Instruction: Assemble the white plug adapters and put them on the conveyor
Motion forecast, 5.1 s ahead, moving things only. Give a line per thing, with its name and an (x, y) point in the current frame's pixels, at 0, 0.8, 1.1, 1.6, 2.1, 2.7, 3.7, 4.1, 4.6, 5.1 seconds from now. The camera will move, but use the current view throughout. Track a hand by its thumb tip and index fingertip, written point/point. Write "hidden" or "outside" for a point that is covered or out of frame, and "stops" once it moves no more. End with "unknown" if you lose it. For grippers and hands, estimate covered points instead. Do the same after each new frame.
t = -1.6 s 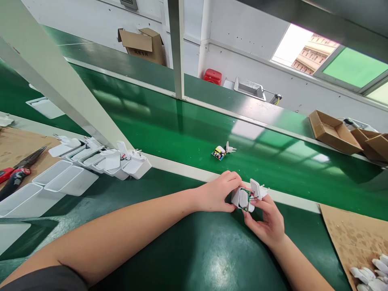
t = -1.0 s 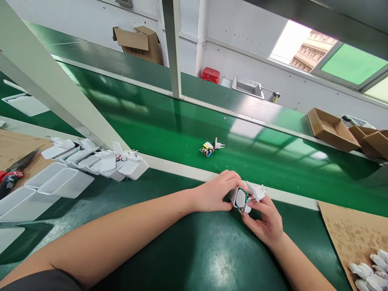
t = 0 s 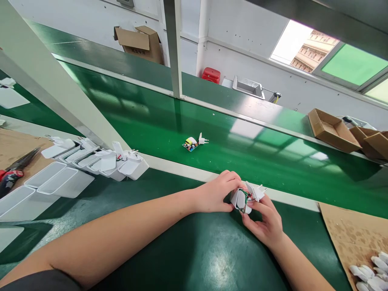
left hand: (232, 206)/(244, 195) (236, 214)/(245, 195) stops

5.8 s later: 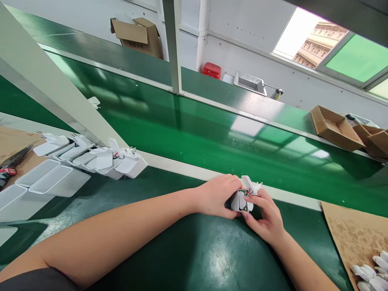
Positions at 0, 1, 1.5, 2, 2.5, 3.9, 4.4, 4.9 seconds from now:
right hand: (245, 210)/(245, 199) (245, 211)/(244, 199) (245, 211)/(244, 199) (245, 211)/(244, 199) (244, 211)/(244, 199) (246, 211)/(247, 201) (247, 218)/(249, 209) (248, 218)/(250, 212)

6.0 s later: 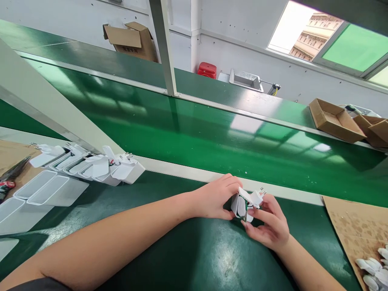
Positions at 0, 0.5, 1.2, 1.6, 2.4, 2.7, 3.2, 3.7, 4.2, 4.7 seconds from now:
white plug adapter with wired cap: (242, 205) (242, 205) (241, 202) (242, 202) (243, 203) (243, 203) (242, 203) (240, 198) (236, 193) (239, 187)
left hand: (233, 214)/(241, 200) (234, 214)/(241, 200) (235, 216)/(243, 197) (237, 216)/(243, 197) (234, 214)/(242, 196) (234, 214)/(242, 196) (235, 213)/(244, 198) (238, 213)/(240, 194) (238, 208)/(234, 190) (238, 204)/(235, 189)
right hand: (247, 218)/(248, 214) (248, 218)/(248, 213) (246, 214)/(245, 207) (245, 214)/(246, 207) (248, 215)/(251, 210) (247, 215)/(249, 209) (246, 215)/(247, 208) (246, 210)/(243, 200) (241, 207)/(237, 197) (243, 200)/(239, 188)

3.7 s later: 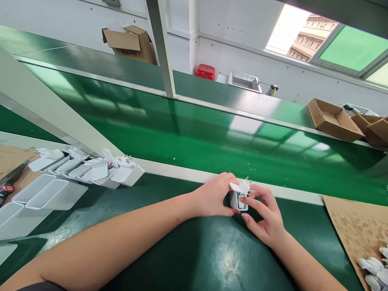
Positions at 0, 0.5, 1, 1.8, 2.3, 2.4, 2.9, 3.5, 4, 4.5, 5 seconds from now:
white plug adapter with wired cap: (239, 199) (235, 194) (239, 188) (258, 178) (256, 181) (255, 181) (247, 187) (242, 191) (245, 191) (208, 240) (207, 238)
left hand: (238, 214)/(240, 195) (238, 209)/(234, 191) (238, 205)/(235, 190) (241, 197)/(241, 189) (241, 197)/(240, 192) (241, 197)/(241, 192) (240, 189)/(236, 186) (238, 184)/(231, 187) (232, 183)/(231, 186) stops
right hand: (246, 211)/(242, 201) (241, 208)/(237, 198) (242, 201)/(238, 189) (269, 177)/(262, 174) (267, 178)/(261, 178) (266, 179)/(260, 179) (254, 189)/(254, 187) (249, 196)/(249, 193) (255, 202)/(253, 198) (224, 248)/(218, 251) (226, 252)/(215, 248)

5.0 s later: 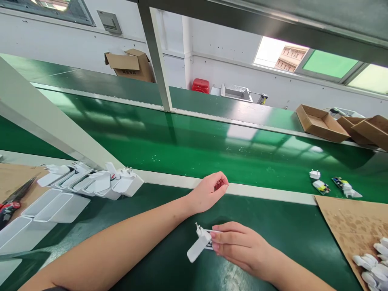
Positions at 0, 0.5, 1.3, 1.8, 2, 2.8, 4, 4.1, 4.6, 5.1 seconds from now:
white plug adapter with wired cap: (204, 241) (205, 230) (213, 217) (238, 185) (239, 185) (114, 177) stops
left hand: (229, 185)/(226, 189) (229, 186)/(226, 189) (229, 182)/(225, 186) (231, 187)/(227, 191) (231, 192)/(229, 195) (230, 195)/(230, 198) (231, 202)/(231, 204) (231, 202)/(231, 204) (232, 201)/(230, 204) (234, 227)/(229, 228)
right hand: (222, 254)/(211, 250) (223, 245)/(210, 239) (232, 230)/(221, 225) (244, 197)/(238, 187) (243, 200)/(239, 189) (236, 205)/(232, 187) (234, 207)/(228, 198) stops

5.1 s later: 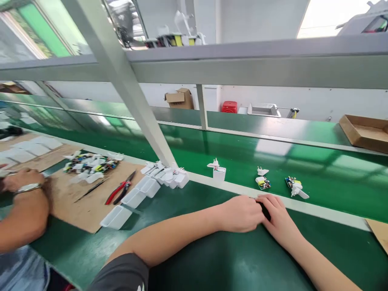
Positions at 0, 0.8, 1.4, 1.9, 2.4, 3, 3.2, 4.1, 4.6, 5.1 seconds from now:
white adapter housing: (116, 217) (128, 229) (229, 200) (236, 196) (241, 206) (245, 218) stops
circuit board with white plug cap: (295, 187) (295, 187) (271, 185) (279, 185) (266, 208) (256, 214) (254, 217) (250, 221) (253, 222) (255, 220)
left hand: (258, 224)/(254, 225) (132, 230)/(127, 218) (229, 208)/(234, 201) (237, 206)/(241, 191) (240, 220)/(248, 194) (246, 231)/(254, 208) (246, 229)/(254, 208) (244, 232)/(256, 213) (242, 233)/(255, 215) (245, 233)/(254, 214)
right hand: (258, 209)/(253, 202) (272, 193)/(271, 189) (271, 183)/(260, 176) (277, 180)/(268, 177) (268, 210)/(263, 195) (256, 232)/(258, 210) (256, 233)/(258, 212) (251, 238)/(254, 213) (253, 236)/(253, 213) (262, 230)/(263, 217)

